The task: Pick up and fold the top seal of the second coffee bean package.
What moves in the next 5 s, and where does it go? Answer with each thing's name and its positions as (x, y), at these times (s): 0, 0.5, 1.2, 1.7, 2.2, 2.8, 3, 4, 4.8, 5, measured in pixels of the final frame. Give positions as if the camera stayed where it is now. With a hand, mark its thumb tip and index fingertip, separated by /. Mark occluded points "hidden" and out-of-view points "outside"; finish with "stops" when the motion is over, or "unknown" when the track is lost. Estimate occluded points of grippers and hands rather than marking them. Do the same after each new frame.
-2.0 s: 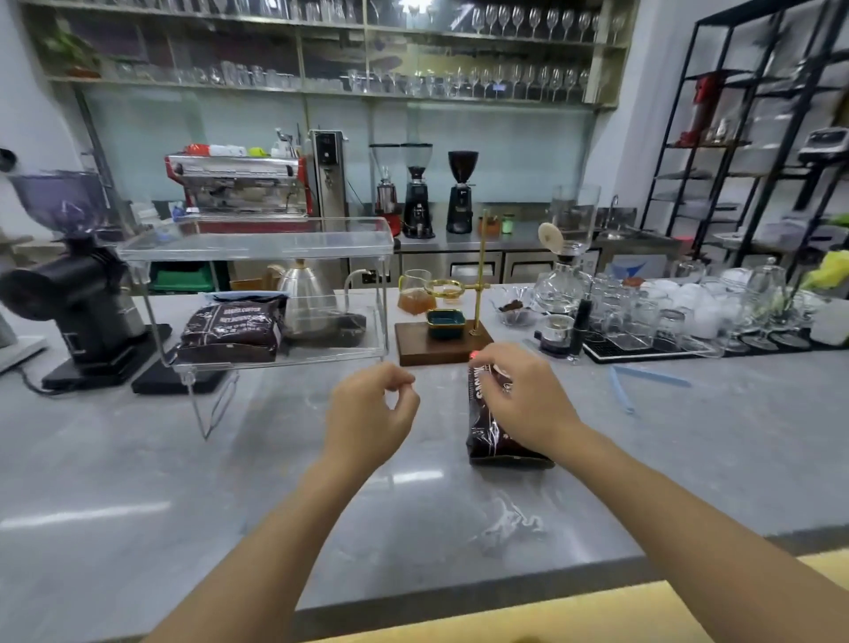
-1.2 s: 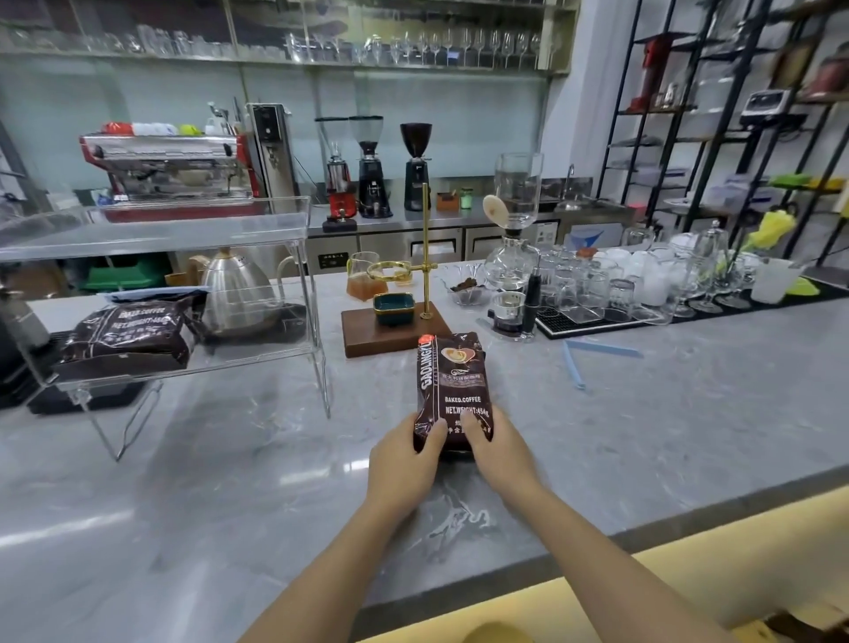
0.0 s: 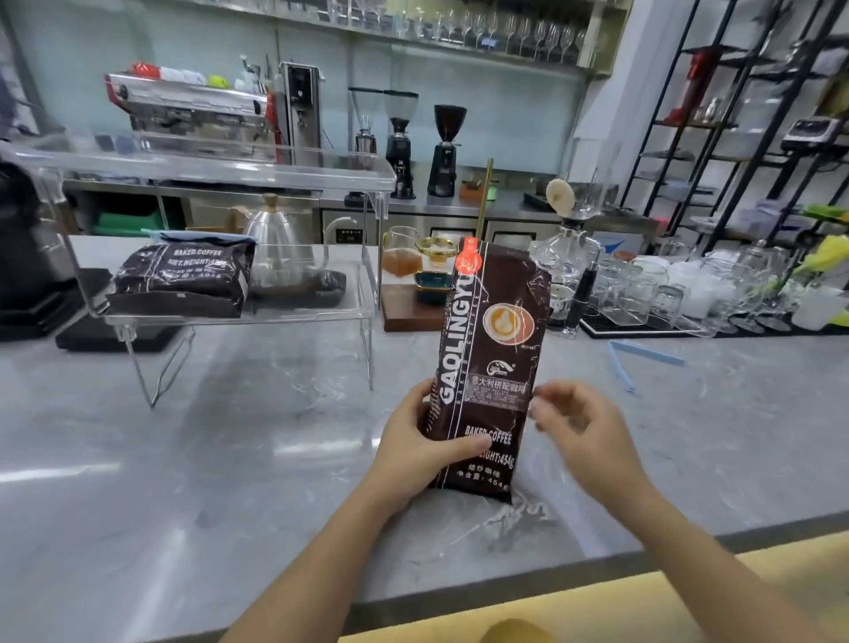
dark brown coffee bean bag: (487, 371) (493, 369) (497, 368) (500, 371) (501, 377) (506, 371) (504, 373) (489, 365) (493, 376) (500, 382)
left hand: (489, 447)/(456, 385) (493, 452)/(459, 382) (492, 458)/(459, 378) (494, 464)/(466, 377) (500, 477)/(469, 390) (494, 476)/(467, 414) (496, 481)/(467, 412) (488, 465)/(458, 393) (464, 410)/(453, 376) (473, 370)/(462, 341)
right hand: (530, 405)/(533, 397) (493, 232)/(496, 218) (471, 252)/(487, 237) (459, 238)/(475, 233) (448, 235)/(464, 246) (503, 223)/(513, 247) (544, 266)/(551, 283) (478, 438)/(488, 401) (507, 420)/(520, 384) (518, 371)/(531, 339)

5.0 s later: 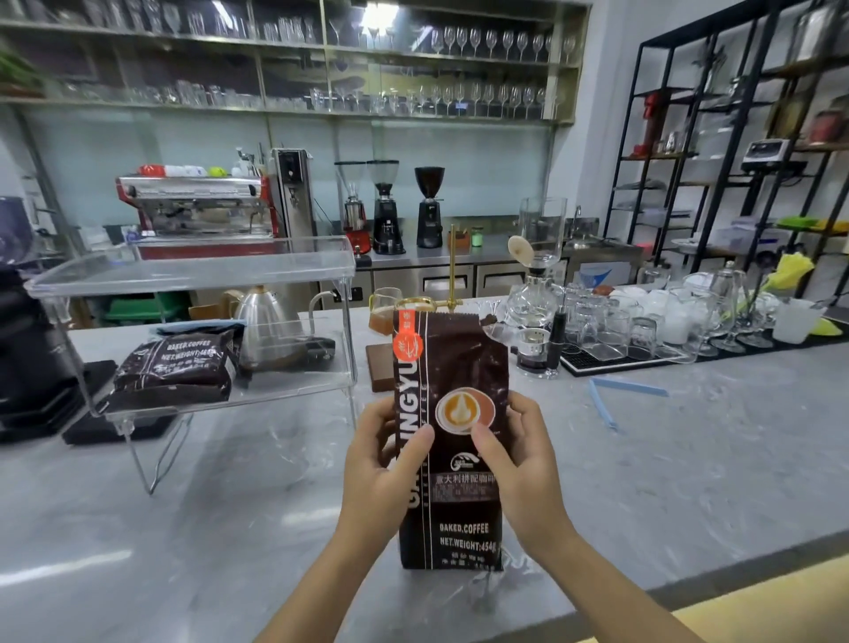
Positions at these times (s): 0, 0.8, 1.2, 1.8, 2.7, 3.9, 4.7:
dark brown coffee bean bag: (451, 441) (459, 439) (457, 447) (461, 464) (457, 471) (447, 472) (455, 472)
left hand: (430, 432)/(420, 405) (442, 378)/(434, 365) (433, 386)/(445, 366) (412, 388)/(438, 375) (454, 403)/(451, 400) (411, 390)/(435, 403) (474, 421)/(465, 421)
right hand: (472, 427)/(484, 395) (486, 377)/(478, 373) (489, 388)/(481, 372) (501, 392)/(484, 369) (465, 402)/(462, 401) (479, 383)/(459, 413) (490, 379)/(467, 393)

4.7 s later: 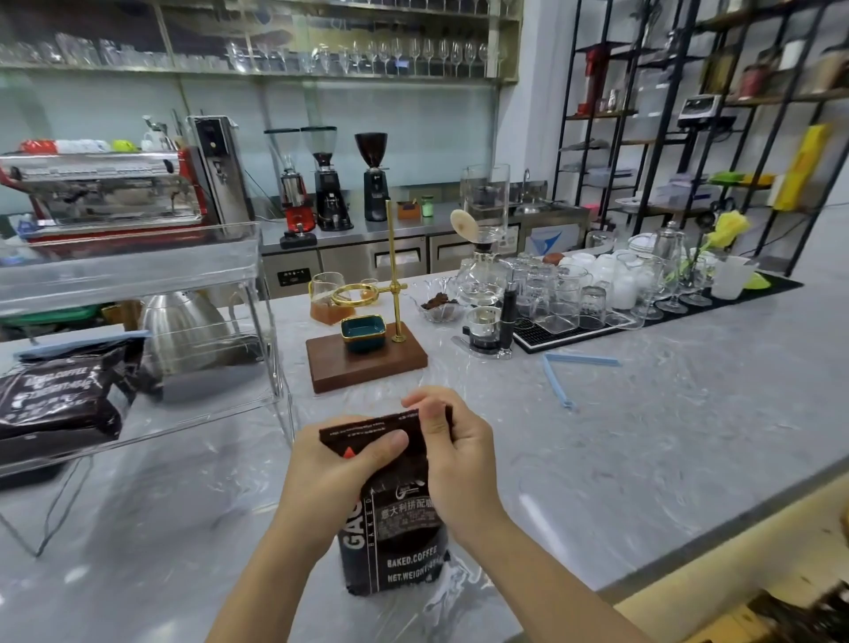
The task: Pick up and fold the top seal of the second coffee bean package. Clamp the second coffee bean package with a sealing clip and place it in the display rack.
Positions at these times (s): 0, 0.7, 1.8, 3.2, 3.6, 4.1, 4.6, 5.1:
light blue sealing clip: (568, 369) (568, 369) (517, 427) (505, 433) (532, 411) (456, 413) (392, 433) (365, 445)
left hand: (414, 442)/(403, 444) (403, 443)/(401, 448) (400, 446)/(396, 454) (395, 450)/(390, 457) (395, 449)/(391, 458) (397, 449)/(396, 446) (399, 448)/(395, 430) (400, 448)/(400, 440)
right hand: (428, 392)/(406, 406) (493, 391)/(470, 396) (515, 481)/(504, 458) (523, 384)/(517, 377) (599, 393)/(581, 379) (532, 407)/(514, 396) (475, 417)/(453, 397) (452, 430)/(430, 414)

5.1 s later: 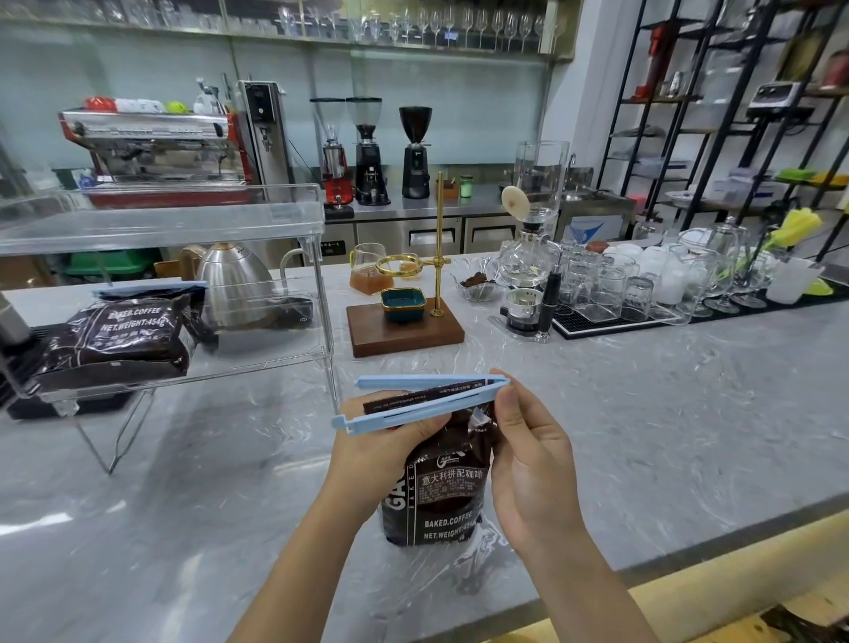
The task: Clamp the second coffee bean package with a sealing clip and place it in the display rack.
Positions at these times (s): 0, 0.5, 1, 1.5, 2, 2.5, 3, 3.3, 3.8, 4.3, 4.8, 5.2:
light blue sealing clip: (423, 398) (418, 399) (421, 404) (415, 406) (407, 405) (406, 408) (413, 406) stops
left hand: (449, 408)/(453, 399) (445, 412)/(446, 400) (444, 412)/(443, 406) (443, 416)/(443, 405) (447, 414)/(445, 400) (443, 413)/(445, 397) (411, 423)/(398, 394) (385, 412)/(377, 380) (381, 420)/(379, 399) (377, 417)/(379, 417) (367, 401)/(384, 408) (426, 431)/(422, 422)
right hand: (505, 394)/(481, 378) (503, 390)/(483, 376) (509, 397)/(493, 374) (496, 403)/(490, 379) (483, 401)/(477, 388) (477, 398)/(474, 385) (486, 394)/(484, 380) (487, 394)/(483, 381) (486, 393)/(484, 378) (488, 394)/(484, 381) (485, 396)/(481, 383) (449, 436)/(444, 412)

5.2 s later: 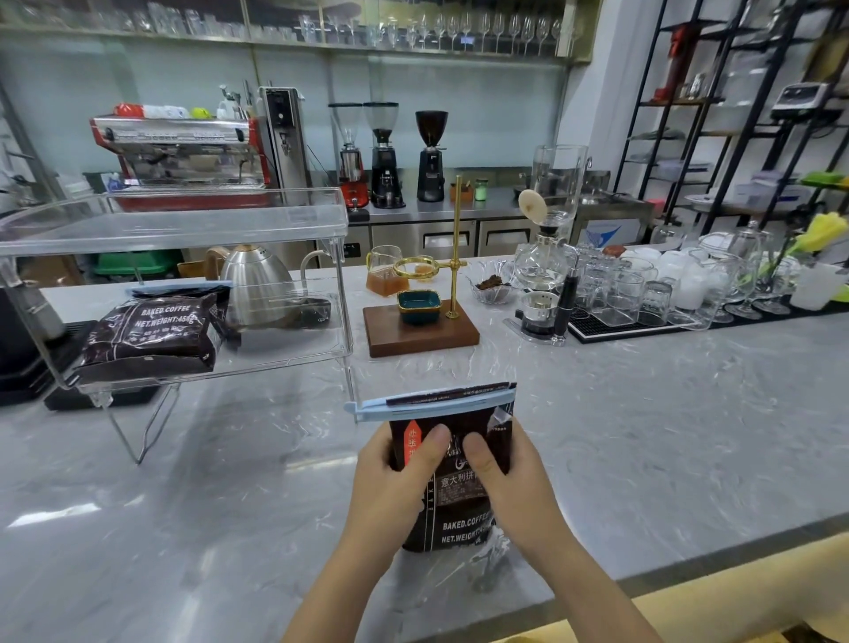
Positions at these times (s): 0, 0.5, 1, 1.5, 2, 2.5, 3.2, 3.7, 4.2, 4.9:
dark brown coffee bean bag: (452, 472) (450, 454) (454, 464) (445, 469) (438, 474) (320, 439) (246, 347) (266, 337) (261, 297) (274, 297)
light blue sealing clip: (434, 402) (438, 377) (450, 380) (433, 382) (425, 381) (277, 327) (219, 276) (249, 284) (254, 258) (259, 262)
left hand: (445, 429)/(440, 420) (442, 390)/(426, 430) (453, 390)/(453, 376) (425, 405)/(426, 432) (447, 500)/(422, 475) (301, 425)/(308, 430) (255, 404)/(218, 323) (255, 380)/(255, 349) (243, 333)/(253, 308) (271, 335)/(272, 308)
right hand: (467, 434)/(462, 411) (468, 406)/(464, 397) (474, 407)/(468, 401) (464, 417)/(458, 410) (462, 451)/(444, 449) (304, 567)/(350, 411) (246, 412)/(281, 322) (286, 383)/(274, 337) (283, 332)/(271, 298) (288, 330)/(277, 298)

